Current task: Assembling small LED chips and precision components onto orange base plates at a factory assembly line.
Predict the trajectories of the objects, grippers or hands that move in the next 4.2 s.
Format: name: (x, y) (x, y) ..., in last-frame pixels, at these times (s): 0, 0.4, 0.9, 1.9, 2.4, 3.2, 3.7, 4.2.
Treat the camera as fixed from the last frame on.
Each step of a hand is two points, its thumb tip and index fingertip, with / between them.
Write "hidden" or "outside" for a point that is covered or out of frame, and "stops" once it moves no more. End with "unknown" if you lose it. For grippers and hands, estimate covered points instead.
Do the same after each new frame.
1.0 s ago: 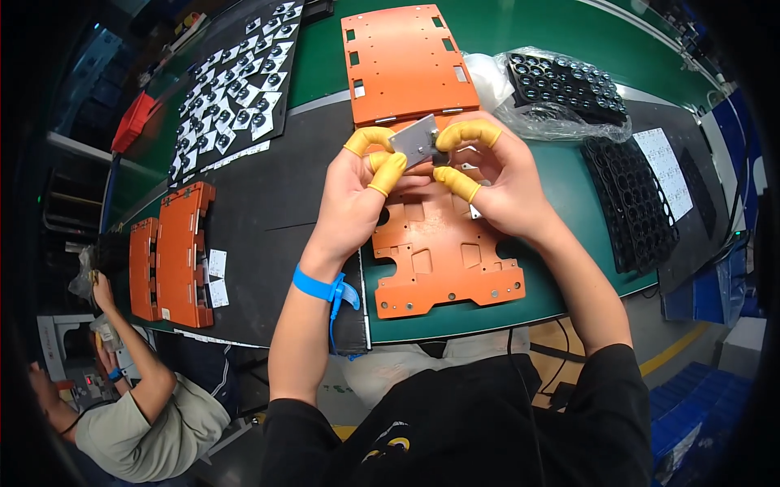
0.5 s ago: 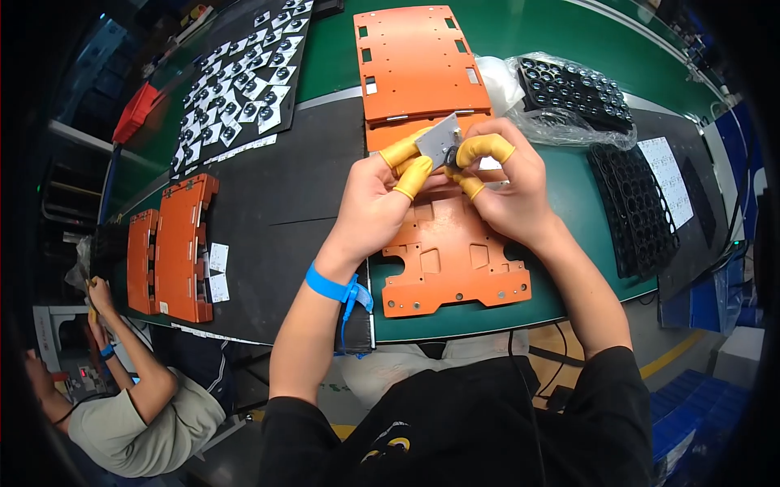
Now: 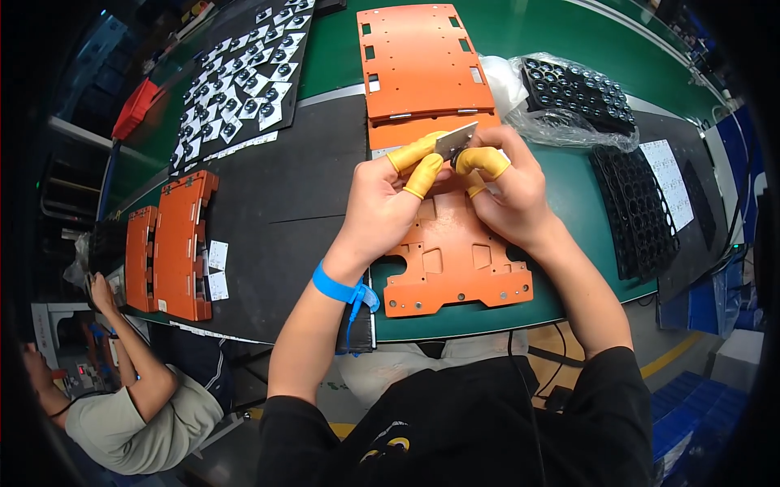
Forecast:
small square metal LED board: (455, 141) (457, 135) (442, 144) (456, 181) (408, 140) hidden hidden hidden
round black lens: (457, 157) (462, 151) (448, 160) (455, 176) hidden hidden hidden hidden
small square white LED board: (218, 286) (218, 286) (218, 286) (218, 286) (218, 286) (218, 286) (218, 286) (260, 307)
left hand: (436, 166)/(444, 137) (447, 181)/(449, 137) (444, 173)/(440, 136) (460, 194)/(454, 152) (398, 144)/(384, 130) (375, 202)/(376, 224) (282, 255)/(263, 246) (261, 316)/(252, 308)
right hand: (472, 172)/(468, 159) (476, 167)/(470, 153) (466, 172)/(450, 143) (468, 157)/(462, 179) (500, 124)/(468, 125) (469, 122)/(455, 131) (489, 110)/(473, 110) (499, 102)/(500, 100)

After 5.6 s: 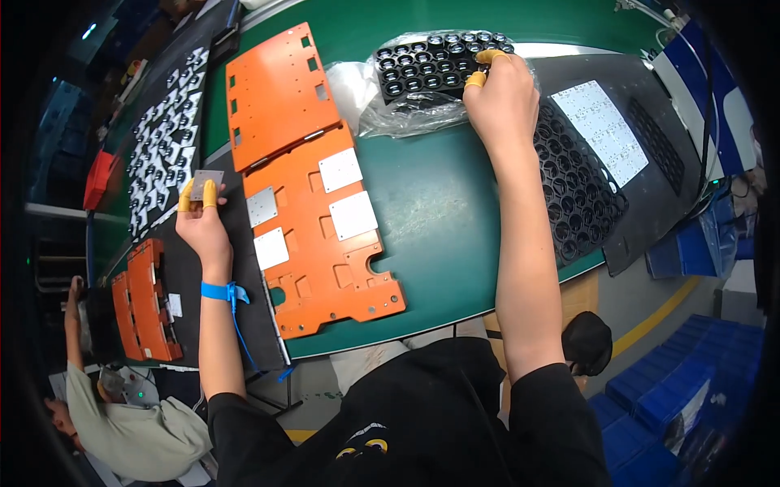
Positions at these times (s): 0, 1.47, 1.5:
round black lens: (484, 69) (385, 98) (385, 97)
left hand: (210, 188)/(203, 178) (215, 166)/(218, 164) (215, 165)/(218, 164)
right hand: (485, 77)/(487, 62) (389, 92)/(385, 77) (390, 91)/(385, 76)

